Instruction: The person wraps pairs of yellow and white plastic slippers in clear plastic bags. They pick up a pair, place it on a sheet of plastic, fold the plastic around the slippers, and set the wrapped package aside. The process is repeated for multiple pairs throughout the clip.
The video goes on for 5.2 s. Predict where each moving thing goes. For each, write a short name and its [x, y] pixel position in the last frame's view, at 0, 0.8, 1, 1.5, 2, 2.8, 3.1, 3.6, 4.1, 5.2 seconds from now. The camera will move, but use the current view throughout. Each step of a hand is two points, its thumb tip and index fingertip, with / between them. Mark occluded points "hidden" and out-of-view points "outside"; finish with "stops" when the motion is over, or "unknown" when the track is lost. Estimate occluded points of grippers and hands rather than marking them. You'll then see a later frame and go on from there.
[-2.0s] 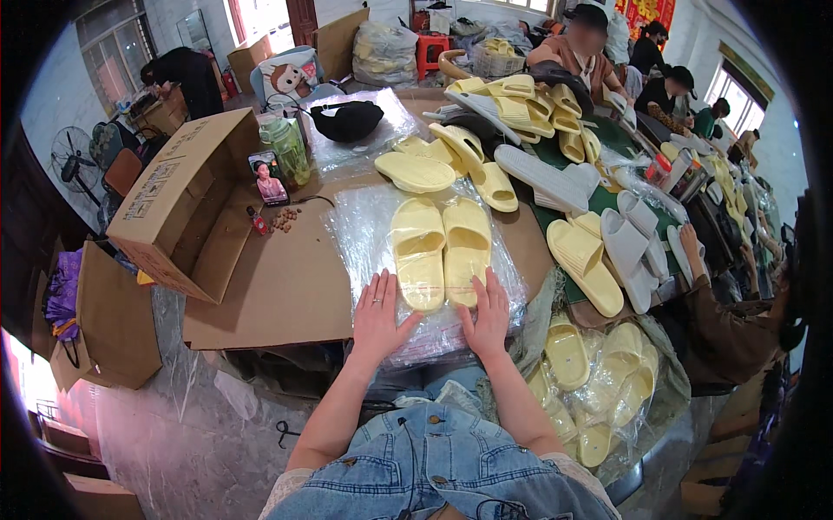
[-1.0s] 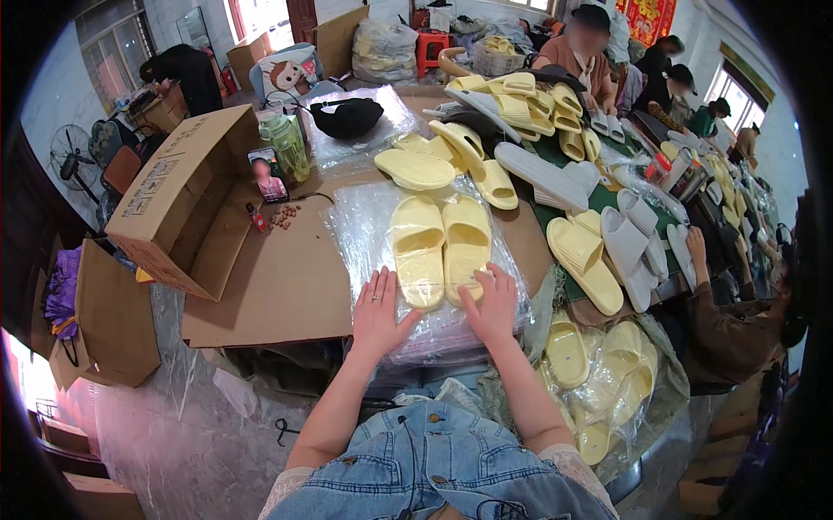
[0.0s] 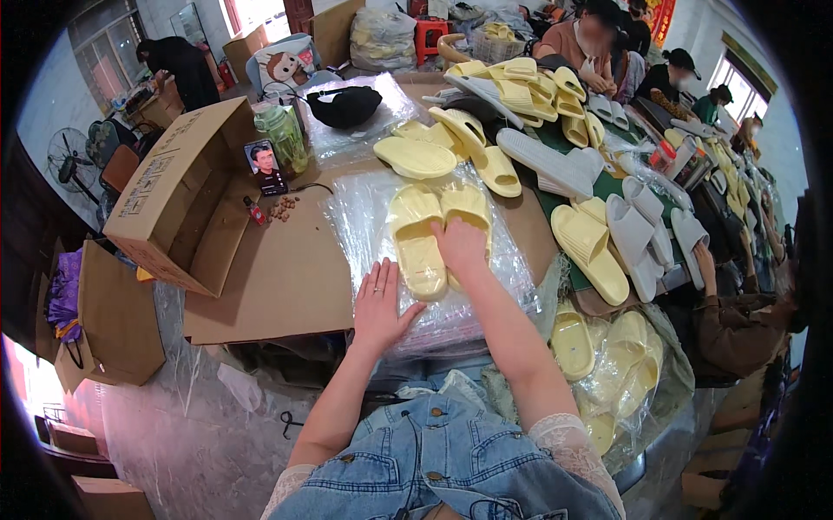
bagged pair of yellow slippers: [440, 238] [441, 233] [438, 230] [544, 293] [607, 375] [581, 347] [579, 347] [584, 342] stops
pair of grey-white slippers: [690, 242] [690, 242] [690, 242] [690, 242] [690, 242] [690, 242] [690, 242] [668, 216] [673, 189] [399, 289]
left hand: [422, 304]/[390, 264] [419, 306]/[379, 257] [412, 306]/[376, 260] [409, 304]/[378, 257] [407, 304]/[382, 259] [408, 306]/[383, 262] [409, 307]/[385, 262] [414, 307]/[385, 263] [419, 307]/[387, 264] [402, 312]/[401, 291]
right hand: [431, 224]/[451, 232] [434, 228]/[448, 226] [435, 224]/[445, 225] [548, 285]/[552, 272] [603, 374]/[611, 369] [579, 340]/[587, 334] [582, 337]/[589, 334] [660, 229]/[660, 231] [673, 166]/[672, 169] [420, 277]/[428, 270]

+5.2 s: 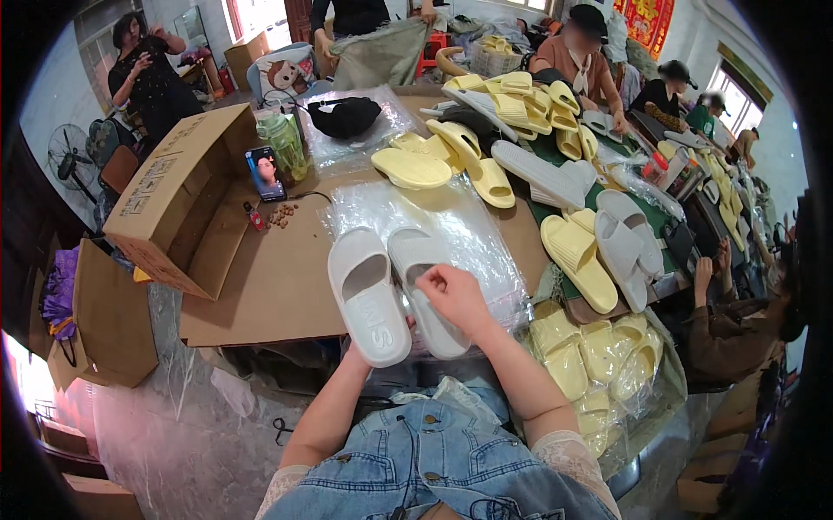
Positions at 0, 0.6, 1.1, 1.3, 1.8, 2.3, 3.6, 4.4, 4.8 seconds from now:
pair of grey-white slippers: [397, 294] [398, 287] [383, 282] [381, 278] [447, 273] [457, 279] [479, 356] [447, 316] [426, 307]
left hand: [397, 319]/[397, 299] [371, 308]/[388, 297] [371, 300]/[380, 284] [361, 302]/[377, 288] [408, 317]/[389, 280] [413, 315]/[388, 279] [418, 284]/[419, 278] [432, 298]/[434, 292] [447, 317]/[453, 308]
right hand: [416, 285]/[423, 278] [407, 267]/[417, 271] [369, 266]/[400, 267] [373, 260]/[395, 266] [449, 258]/[465, 266] [467, 263]/[476, 275] [492, 349]/[492, 340] [445, 307]/[457, 310] [430, 296]/[445, 297]

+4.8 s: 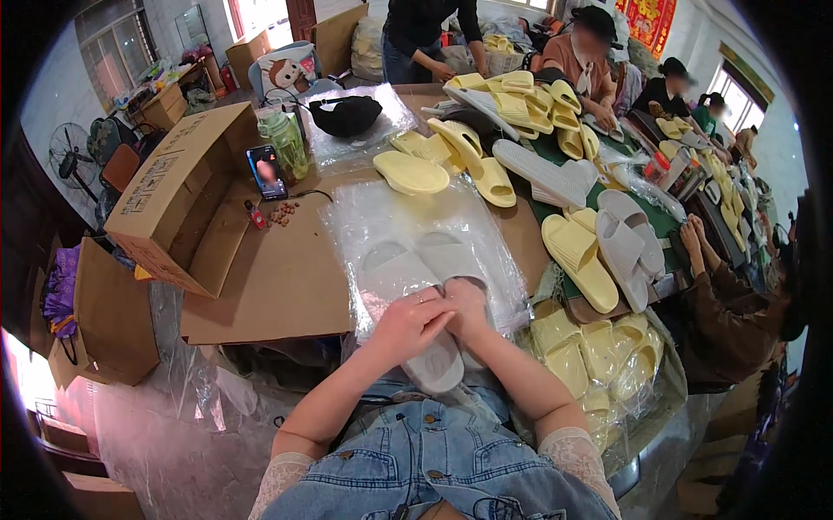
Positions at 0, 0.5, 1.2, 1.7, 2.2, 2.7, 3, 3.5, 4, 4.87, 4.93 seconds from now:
pair of grey-white slippers: [427, 305] [444, 269] [432, 246] stops
left hand: [448, 315]/[453, 306] [455, 352]/[467, 344] [384, 349]/[381, 290] [380, 355]/[393, 342] [388, 356]/[401, 347] [372, 332]/[370, 333] [370, 290]/[372, 306] [376, 287]/[375, 307] [378, 291]/[378, 309] [404, 299]/[391, 273] [419, 301]/[410, 271]
right hand: [431, 294]/[446, 296] [440, 255]/[453, 264] [482, 332]/[468, 311] [516, 325]/[506, 313] [518, 316]/[518, 312] [522, 292]/[519, 298] [508, 253]/[508, 263] [410, 322]/[409, 288] [479, 288]/[496, 265] [433, 303]/[441, 271] [434, 302]/[440, 271]

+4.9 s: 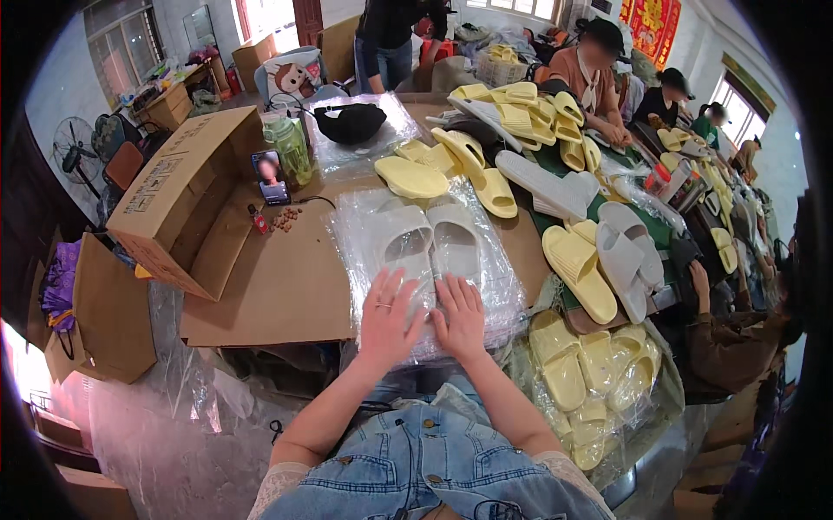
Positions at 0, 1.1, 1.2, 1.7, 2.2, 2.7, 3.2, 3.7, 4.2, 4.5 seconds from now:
left hand: [420, 310]/[411, 280] [395, 309]/[398, 290] stops

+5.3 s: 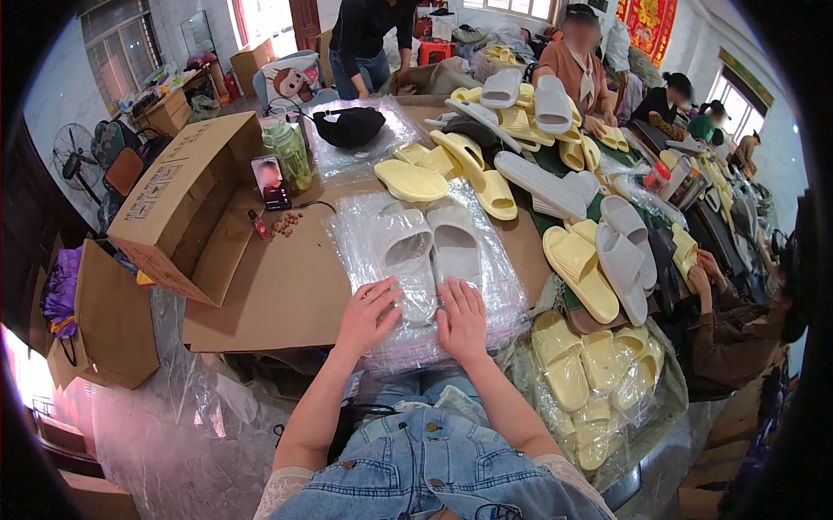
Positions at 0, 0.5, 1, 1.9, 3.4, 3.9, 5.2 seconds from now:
pair of grey-white slippers: [431, 255] [431, 255] [431, 255] [431, 255] [429, 255] [522, 341] [625, 377]
clear plastic bag: [431, 256] [431, 256] [431, 256] [431, 256] [427, 256] [522, 341] [624, 381]
left hand: [397, 312]/[398, 292] [397, 312]/[399, 293] [397, 312]/[399, 293] [398, 312]/[400, 293] [391, 311]/[381, 271] [384, 301]/[379, 272] [396, 310]/[385, 277]

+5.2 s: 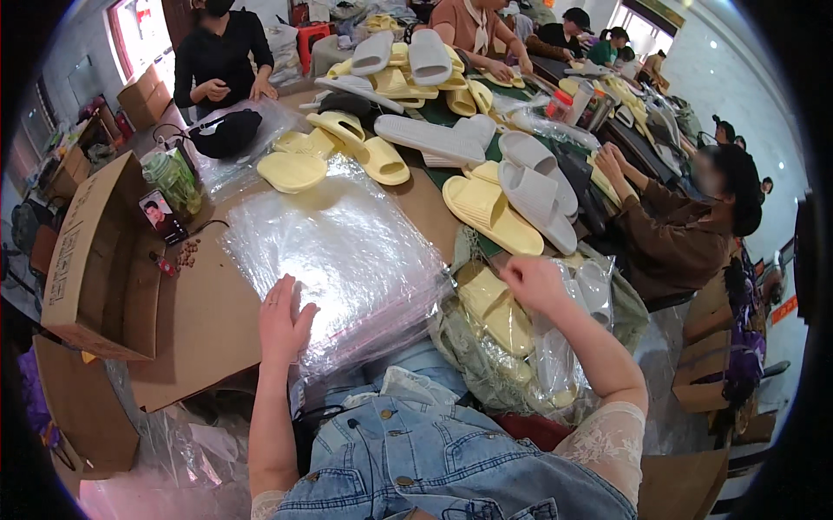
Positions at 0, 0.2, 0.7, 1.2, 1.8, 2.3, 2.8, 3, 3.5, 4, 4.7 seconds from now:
pair of grey-white slippers: [538, 186] [536, 183] [526, 182] [538, 150] [357, 262] [357, 265] [430, 248] [476, 261] [453, 286] [401, 321] [343, 293]
left hand: [310, 308]/[289, 279] [311, 310]/[289, 280] [309, 312]/[288, 283] [314, 311]/[294, 284] [313, 308]/[294, 283] [313, 307]/[293, 283] [313, 307]/[300, 283] [344, 311]/[328, 280] [332, 296]/[329, 286] [335, 293]/[335, 276] [353, 325]/[358, 299]
right hand: [511, 270]/[517, 270] [558, 216]/[561, 203] [521, 171]/[527, 163] [541, 155]/[542, 149] [373, 250]/[370, 221] [358, 254]/[365, 230] [437, 238]/[431, 227] [477, 257]/[469, 245] [459, 283]/[452, 270] [418, 315]/[417, 302] [350, 289]/[354, 280]

